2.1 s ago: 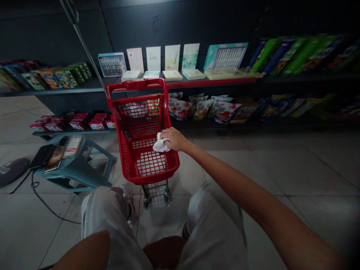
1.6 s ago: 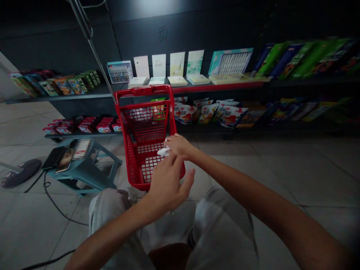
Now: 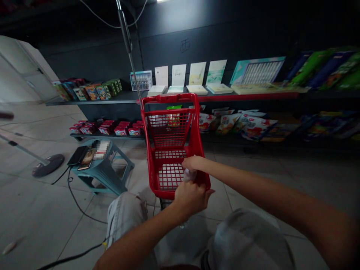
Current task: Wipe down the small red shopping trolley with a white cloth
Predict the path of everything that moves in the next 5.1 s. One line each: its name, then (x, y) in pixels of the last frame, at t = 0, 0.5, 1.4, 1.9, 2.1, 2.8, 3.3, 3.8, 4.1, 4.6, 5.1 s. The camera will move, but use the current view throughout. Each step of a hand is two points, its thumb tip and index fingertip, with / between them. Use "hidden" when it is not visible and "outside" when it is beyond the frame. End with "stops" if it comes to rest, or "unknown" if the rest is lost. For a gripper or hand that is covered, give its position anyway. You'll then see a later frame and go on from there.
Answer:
small red shopping trolley: (172, 150) (173, 148) (188, 139) (188, 135) (188, 134) (187, 131) (182, 135) (177, 134) (176, 132) (174, 132) (172, 131)
white cloth: (184, 147) (187, 156) (192, 156) (193, 145) (199, 141) (177, 157) (178, 145) (193, 129) (181, 135) (173, 137) (172, 135)
left hand: (212, 192)/(200, 191) (209, 190)/(198, 189) (203, 179)/(189, 179) (194, 169)/(182, 170) (194, 169)/(181, 168) (172, 163)/(172, 160) (166, 163)/(162, 160) (153, 161)/(150, 155) (152, 158)/(148, 151) (123, 147)/(122, 140) (105, 147)/(105, 144)

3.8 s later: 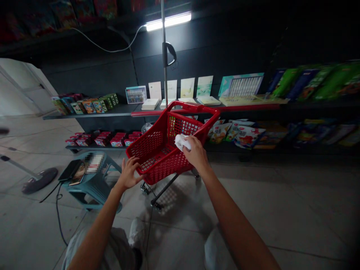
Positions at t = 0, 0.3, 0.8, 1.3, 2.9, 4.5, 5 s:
small red shopping trolley: (169, 146) (167, 144) (165, 145) (162, 143) (169, 145) (182, 149) (183, 148)
white cloth: (182, 143) (172, 148) (163, 150) (162, 149) hidden hidden (165, 165)
left hand: (145, 175)/(142, 169) (144, 172)/(141, 164) (115, 161)/(115, 153) (99, 160)/(99, 157) (151, 160)/(150, 165) (157, 162)/(156, 165) (156, 159)/(156, 160)
right hand: (185, 148)/(182, 140) (174, 150)/(173, 145) (166, 153)/(164, 146) (164, 152)/(163, 146) unknown

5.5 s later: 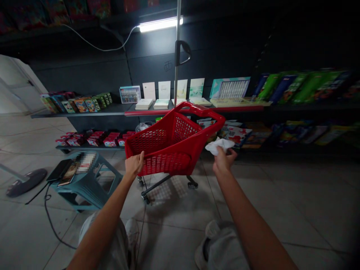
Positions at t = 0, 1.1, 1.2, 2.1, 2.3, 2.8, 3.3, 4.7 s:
white cloth: (219, 146) (167, 149) (179, 144) (149, 155) (151, 154) (165, 148) (160, 156) (162, 152)
left hand: (143, 153)/(141, 162) (148, 155)/(146, 164) (148, 156)/(146, 164) (146, 160)/(146, 166) (148, 159)/(148, 163) (138, 154)/(139, 150) (136, 155)/(142, 152) (139, 162)/(144, 164)
right hand: (217, 145)/(227, 146) (168, 154)/(163, 146) (178, 149)/(175, 141) (152, 163)/(146, 154) (155, 160)/(150, 152) (164, 151)/(164, 143) (143, 163)/(144, 161) (162, 151)/(165, 151)

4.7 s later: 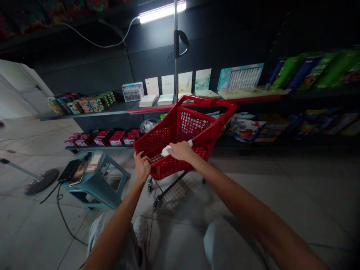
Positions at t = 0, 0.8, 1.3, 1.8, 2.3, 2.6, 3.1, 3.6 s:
white cloth: (169, 150) (200, 133) (192, 146) (162, 165) (203, 145) (200, 154) (159, 174) (162, 171)
left hand: (146, 161)/(151, 163) (146, 161)/(152, 163) (161, 157)/(159, 162) (158, 157)/(157, 164) (155, 158)/(154, 164) (160, 155)/(157, 161) (159, 154)/(156, 161) (156, 157)/(154, 162)
right hand: (168, 149)/(172, 149) (203, 143)/(202, 131) (188, 150)/(194, 143) (161, 174)/(157, 165) (204, 152)/(204, 145) (197, 153)/(200, 150) (156, 174)/(158, 167) (163, 169)/(163, 165)

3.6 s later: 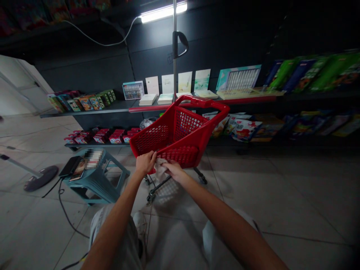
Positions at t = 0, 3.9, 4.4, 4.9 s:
small red shopping trolley: (175, 137) (173, 139) (171, 141) (167, 144)
white cloth: (161, 167) (205, 143) (200, 134) (205, 133)
left hand: (156, 153)/(154, 159) (160, 156)/(160, 147) (154, 152)/(155, 149) (140, 146)/(142, 151)
right hand: (162, 165)/(162, 161) (207, 142)/(211, 137) (196, 143)/(194, 133) (205, 140)/(204, 129)

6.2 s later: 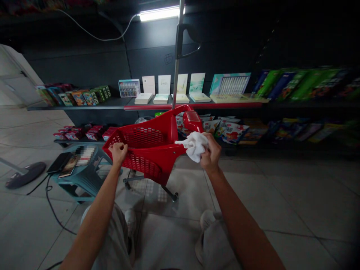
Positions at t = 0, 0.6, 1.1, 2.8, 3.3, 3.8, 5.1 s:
small red shopping trolley: (157, 146) (157, 144) (152, 145) (156, 144) hidden hidden (146, 140)
white cloth: (195, 146) (172, 157) (162, 146) (159, 131) (144, 145) (189, 129) (181, 112)
left hand: (126, 145)/(126, 150) (165, 167)/(159, 150) (155, 166)/(145, 149) (139, 153)/(131, 138) unknown
right hand: (201, 147)/(197, 141) (175, 161)/(174, 153) (165, 139)/(159, 131) (167, 136)/(158, 127) (154, 149)/(142, 147) (197, 131)/(190, 122) (181, 113)/(187, 103)

